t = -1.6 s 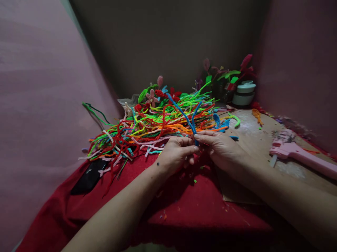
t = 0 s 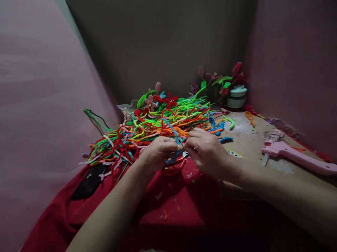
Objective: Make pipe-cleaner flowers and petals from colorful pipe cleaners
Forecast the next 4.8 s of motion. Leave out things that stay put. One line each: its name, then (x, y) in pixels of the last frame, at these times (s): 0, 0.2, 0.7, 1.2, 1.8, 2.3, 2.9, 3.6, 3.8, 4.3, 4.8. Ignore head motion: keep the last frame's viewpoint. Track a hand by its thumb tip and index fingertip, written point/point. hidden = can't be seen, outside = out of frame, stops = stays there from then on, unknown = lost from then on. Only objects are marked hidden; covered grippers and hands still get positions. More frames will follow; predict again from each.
left hand: (184, 149)/(179, 153) (180, 144)/(175, 148) (186, 143)/(187, 143) (183, 140)/(178, 148) (179, 141)/(176, 148) (179, 144)/(176, 149) (179, 140)/(177, 146) (181, 139)/(178, 146) (181, 139)/(180, 145) (181, 143)/(181, 147) (182, 140)/(179, 142)
right hand: (188, 146)/(188, 154) (187, 142)/(186, 152) (185, 143)/(192, 148) (183, 146)/(188, 153) (184, 150)/(186, 155) (187, 146)/(181, 147) (181, 148)/(181, 154) (182, 155)/(184, 159) (181, 152)/(183, 157) (182, 152)/(185, 158) (179, 150)/(180, 155)

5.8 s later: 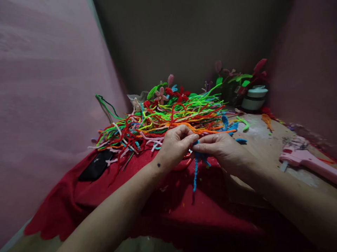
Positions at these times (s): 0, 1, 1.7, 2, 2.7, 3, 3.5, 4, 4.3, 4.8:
blue pipe cleaner: (197, 153) (206, 138) (206, 136) (207, 137) (211, 135) (212, 135) (207, 137) (203, 136) stops
left hand: (201, 136)/(193, 141) (211, 146)/(202, 146) (215, 145)/(203, 151) (213, 152)/(201, 155) (206, 141)/(203, 148) (206, 147)/(211, 147) (206, 143)/(213, 144) (201, 145)/(202, 147) stops
right hand: (193, 148)/(194, 153) (202, 131)/(208, 135) (202, 131)/(208, 134) (203, 132)/(209, 135) (208, 128)/(213, 131) (208, 129)/(213, 131) (204, 135)/(206, 138) (201, 142)/(207, 140) (199, 141)/(205, 144) (200, 141)/(207, 146)

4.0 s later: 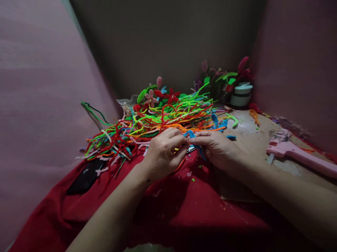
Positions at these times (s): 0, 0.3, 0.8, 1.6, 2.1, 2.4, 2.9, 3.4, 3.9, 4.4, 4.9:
left hand: (189, 146)/(191, 148) (190, 147)/(188, 149) (190, 147)/(190, 150) (191, 146)/(190, 141) (194, 142)/(188, 145) (195, 146)/(193, 147) (193, 149)/(192, 143) (192, 153)/(193, 139) (198, 154)/(196, 151) (193, 142)/(192, 147) (196, 143)/(195, 148)

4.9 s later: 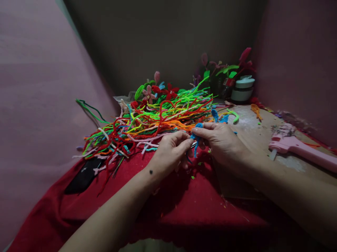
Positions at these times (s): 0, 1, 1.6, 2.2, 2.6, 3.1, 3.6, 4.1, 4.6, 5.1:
blue pipe cleaner: (196, 136) (185, 127) (187, 129) (186, 129) (188, 128) (192, 132) (191, 135) (191, 135) (190, 141) (188, 140)
left hand: (195, 140)/(194, 145) (185, 135)/(183, 139) (190, 140)/(188, 140) (191, 137)/(189, 134) (190, 136)/(189, 136) (188, 139)/(186, 141) (186, 140)/(184, 142) (193, 143)/(191, 141) (195, 149)/(191, 141) (190, 146)/(187, 138)
right hand: (191, 129)/(198, 138) (189, 133)/(191, 132) (188, 133)/(189, 133) (188, 130)/(191, 140) (187, 130)/(188, 142) (188, 132)/(190, 139) (185, 135)/(186, 141) (187, 135)/(191, 142) (185, 136)/(188, 147) (185, 140)/(187, 145)

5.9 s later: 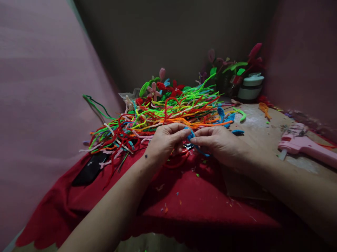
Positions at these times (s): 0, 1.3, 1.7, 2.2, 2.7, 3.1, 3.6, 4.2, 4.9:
blue pipe cleaner: (191, 136) (190, 134) (191, 135) (196, 128) (201, 125) (206, 120) (194, 126) (193, 133) (194, 133)
left hand: (192, 131)/(192, 135) (195, 133)/(190, 142) (193, 132)/(190, 139) (192, 137)/(190, 142) (206, 136)/(203, 140) (212, 145)/(206, 152) (194, 128)/(192, 131) (196, 131)/(195, 132) (193, 134)/(194, 137)
right hand: (190, 141)/(191, 145) (191, 142)/(194, 149) (189, 140)/(195, 149) (194, 133)/(198, 139) (195, 127)/(198, 130) (201, 119)/(203, 125) (192, 129)/(191, 129) (193, 136)/(196, 142) (195, 137)/(193, 143)

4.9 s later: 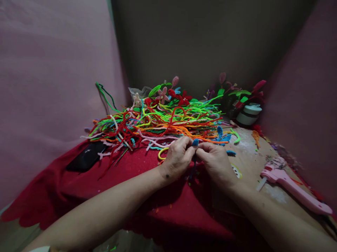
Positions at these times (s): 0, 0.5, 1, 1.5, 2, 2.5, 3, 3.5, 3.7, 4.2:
blue pipe cleaner: (195, 146) (193, 145) (195, 151) (194, 153) (200, 145) (200, 148) (203, 145) (195, 150) stops
left hand: (194, 147)/(194, 150) (199, 143)/(196, 145) (202, 148)/(197, 151) (197, 143)/(194, 148) (196, 138)/(192, 145) (198, 146)/(193, 150) (203, 154)/(197, 156) (197, 150)/(198, 150) (196, 149)/(199, 152) (194, 138)/(195, 141)
right hand: (196, 150)/(193, 155) (192, 150)/(191, 154) (193, 157)/(192, 159) (190, 158)/(195, 165) (196, 148)/(195, 151) (196, 149)/(200, 153) (197, 146)/(199, 151) (191, 153)/(193, 159) (191, 154)/(199, 162) (192, 153)/(199, 161)

